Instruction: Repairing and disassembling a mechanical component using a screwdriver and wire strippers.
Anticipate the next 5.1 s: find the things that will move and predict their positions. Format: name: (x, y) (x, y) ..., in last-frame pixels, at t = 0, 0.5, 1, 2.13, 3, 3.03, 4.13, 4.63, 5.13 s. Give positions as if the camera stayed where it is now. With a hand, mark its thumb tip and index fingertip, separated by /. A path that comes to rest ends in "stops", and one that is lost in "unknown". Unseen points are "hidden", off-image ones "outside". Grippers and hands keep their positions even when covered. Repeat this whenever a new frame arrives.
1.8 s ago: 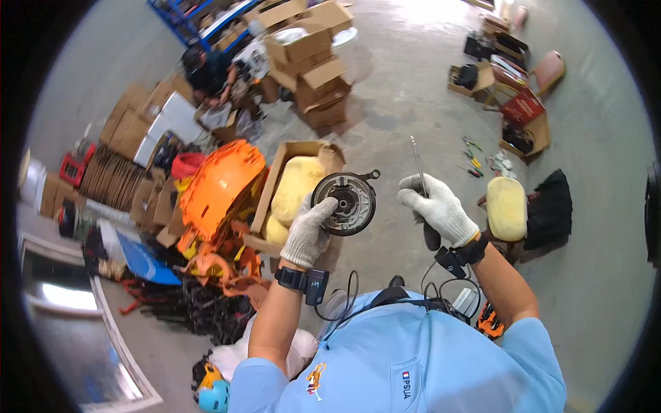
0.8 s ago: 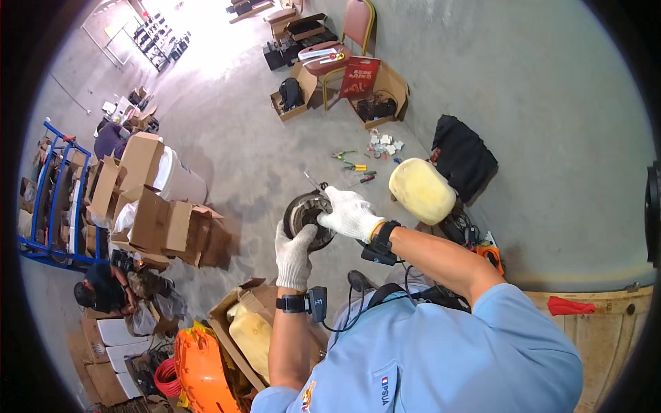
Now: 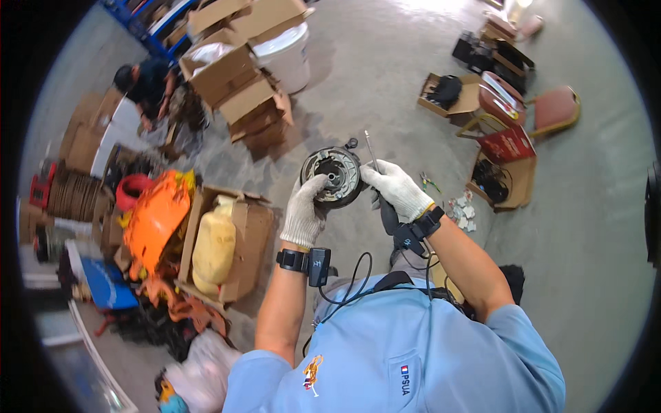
round drum brake assembly: (332, 178) (332, 211) (321, 258) (330, 260) (319, 332) (319, 330) (312, 331) (323, 315) (320, 311)
screwdriver with black and red handle: (380, 183) (368, 193) (357, 211) (340, 202) (355, 269) (357, 267) (335, 277) (331, 254) (318, 248)
left hand: (321, 177)/(322, 164) (316, 213)/(321, 204) (315, 265)/(313, 258) (320, 280)/(309, 267) (261, 352)/(258, 312) (259, 348)/(258, 310) (279, 341)/(253, 312) (276, 344)/(262, 307) (265, 349)/(263, 317)
right hand: (361, 170)/(360, 178) (342, 181)/(344, 194) (336, 204)/(339, 211) (328, 206)/(328, 215) (316, 271)/(347, 296) (318, 266)/(353, 295) (315, 295)/(329, 296) (318, 269)/(317, 278) (305, 267)/(299, 273)

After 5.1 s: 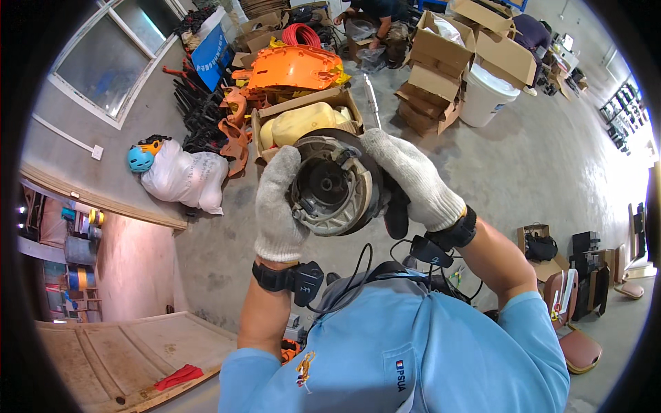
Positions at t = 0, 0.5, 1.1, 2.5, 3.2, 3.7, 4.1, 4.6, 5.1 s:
round drum brake assembly: (335, 183) (340, 168) (322, 155) (352, 181) (341, 173) (347, 178) (349, 169) (335, 170) (326, 161)
screwdriver with black and red handle: (383, 155) (385, 151) (388, 171) (393, 172) (392, 171) (390, 164) (392, 171) (389, 165) (386, 155)
left hand: (283, 155)/(307, 145) (294, 140)/(316, 129) (295, 144)/(302, 138) (345, 186)/(343, 167) (316, 157)/(327, 150) (315, 161)/(328, 157) (323, 182)/(325, 148) (307, 187)/(321, 160) (289, 174)/(317, 155)
right hand: (369, 145)/(354, 158) (385, 121)/(359, 125) (381, 136)/(366, 154) (385, 130)/(371, 158) (379, 149)/(364, 147) (375, 144)/(367, 150) (379, 148)/(375, 156) (372, 140)/(364, 148) (365, 140)/(357, 140)

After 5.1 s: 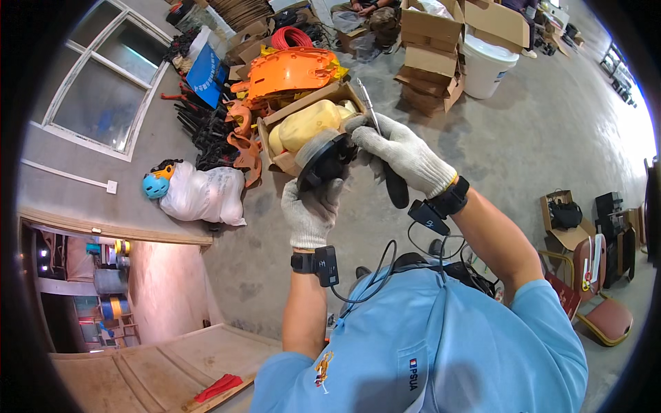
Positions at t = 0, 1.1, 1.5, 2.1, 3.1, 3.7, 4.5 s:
round drum brake assembly: (325, 161) (335, 170) (332, 176) (330, 179) stops
screwdriver with black and red handle: (383, 145) (394, 149) (392, 152) stops
left hand: (293, 179)/(318, 155) (286, 177)/(323, 155) (279, 180)/(317, 155) (271, 191)/(315, 155) (273, 183)/(307, 158) (273, 182)/(308, 157) (275, 187)/(304, 161)
right hand: (357, 134)/(352, 135) (374, 122)/(370, 143) (374, 124)/(368, 148) stops

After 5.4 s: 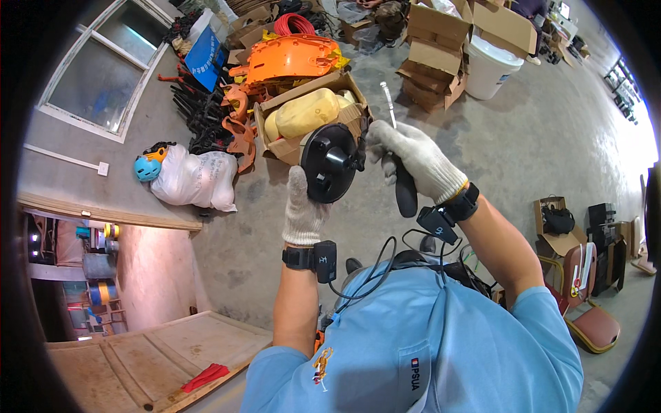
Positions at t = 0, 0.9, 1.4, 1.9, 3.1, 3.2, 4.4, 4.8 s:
round drum brake assembly: (329, 163) (355, 158) (360, 163) (353, 222) (372, 246) (371, 245) (367, 251) (365, 247)
screwdriver with black and red handle: (399, 150) (391, 164) (396, 180) (423, 219) (401, 243) (401, 241) (407, 247) (416, 232)
left hand: (289, 172)/(316, 144) (372, 183)/(332, 123) (339, 167)/(357, 156) (349, 228)/(351, 221) (369, 248)/(371, 241) (368, 249)/(370, 242) (361, 257)/(361, 250) (361, 253)/(360, 245)
right hand: (376, 123)/(372, 139) (360, 150)/(361, 161) (378, 161)/(374, 167) (416, 210)/(413, 216) (396, 235)/(397, 238) (396, 235)/(396, 238) (400, 246)/(403, 243) (408, 226)/(407, 228)

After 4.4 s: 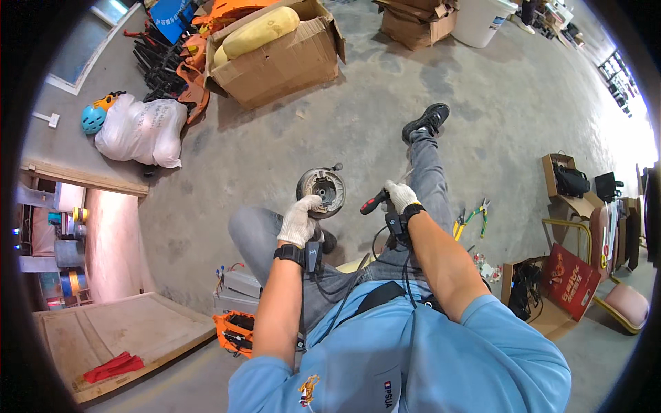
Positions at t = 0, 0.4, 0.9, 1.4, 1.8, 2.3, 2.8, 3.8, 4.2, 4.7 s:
screwdriver with black and red handle: (384, 194) (397, 160) (414, 199) (431, 203) (464, 193) (415, 163) (350, 187) stops
right hand: (374, 193)/(379, 190) (385, 150)/(384, 156) (415, 164)/(392, 117) (393, 180)/(399, 137) (419, 176)/(428, 144) (418, 133)/(419, 117) (332, 195)/(343, 177) (337, 188)/(344, 186) (331, 188)/(343, 186) (334, 190)/(347, 179)

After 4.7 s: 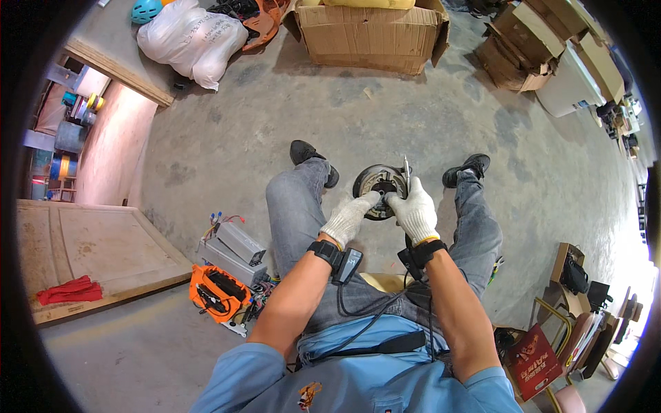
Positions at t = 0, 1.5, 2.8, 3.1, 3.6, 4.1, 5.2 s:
screwdriver with black and red handle: (409, 201) (408, 201) (403, 202) (408, 202) (423, 205) (408, 203) (403, 201)
left hand: (374, 199)/(372, 185) (369, 195)/(359, 191) (375, 193)/(359, 185) (376, 195)/(367, 180) (369, 175)/(386, 177) (369, 177)/(379, 171) (379, 193)/(373, 183)
right hand: (391, 195)/(407, 188) (388, 199)/(392, 188) (377, 195)/(390, 194) (382, 193)/(386, 191) (396, 193)/(395, 195) (382, 197)/(399, 182) (376, 198)/(384, 195)

